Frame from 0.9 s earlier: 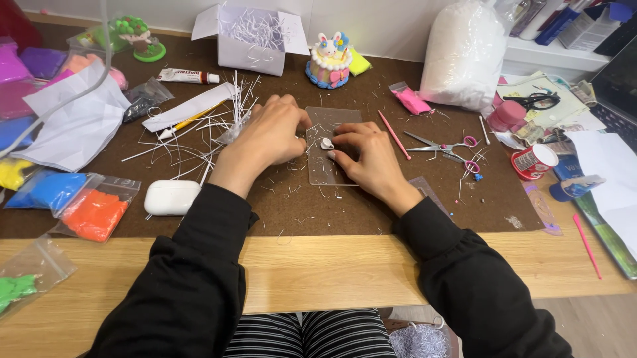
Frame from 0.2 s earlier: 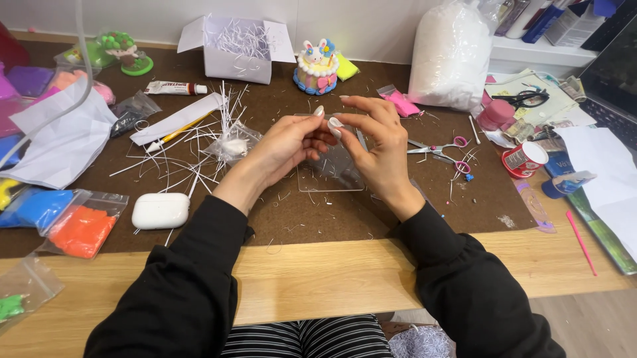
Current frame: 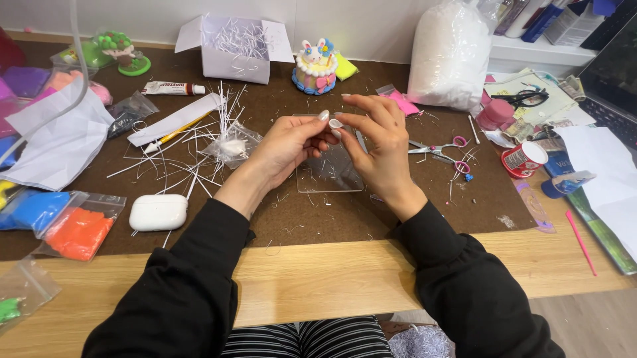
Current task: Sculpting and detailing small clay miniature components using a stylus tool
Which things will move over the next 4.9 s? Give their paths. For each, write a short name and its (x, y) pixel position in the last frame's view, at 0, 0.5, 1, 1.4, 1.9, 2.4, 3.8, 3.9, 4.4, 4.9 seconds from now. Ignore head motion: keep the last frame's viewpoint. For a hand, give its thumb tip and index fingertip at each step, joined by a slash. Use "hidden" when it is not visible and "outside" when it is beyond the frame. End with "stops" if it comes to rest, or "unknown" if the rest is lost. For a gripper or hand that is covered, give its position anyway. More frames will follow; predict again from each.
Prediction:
small white clay miniature piece: (335, 124) (336, 128) (335, 129) (335, 127) (324, 143) (323, 147) stops
left hand: (328, 113)/(338, 131) (331, 119)/(336, 126) (331, 118)/(332, 125) (329, 117)/(331, 128) (311, 129)/(315, 135) (310, 152)/(314, 144) (315, 149)/(315, 150) (315, 149)/(315, 150) (315, 149)/(313, 150) (307, 165)/(312, 159)
right hand: (335, 128)/(336, 118) (333, 132)/(335, 120) (334, 133)/(336, 122) (334, 132)/(335, 122) (327, 149)/(324, 140) (331, 152)/(326, 140) (336, 152)/(337, 151) (337, 151)/(340, 152) (337, 153)/(343, 152) (352, 160)/(346, 157)

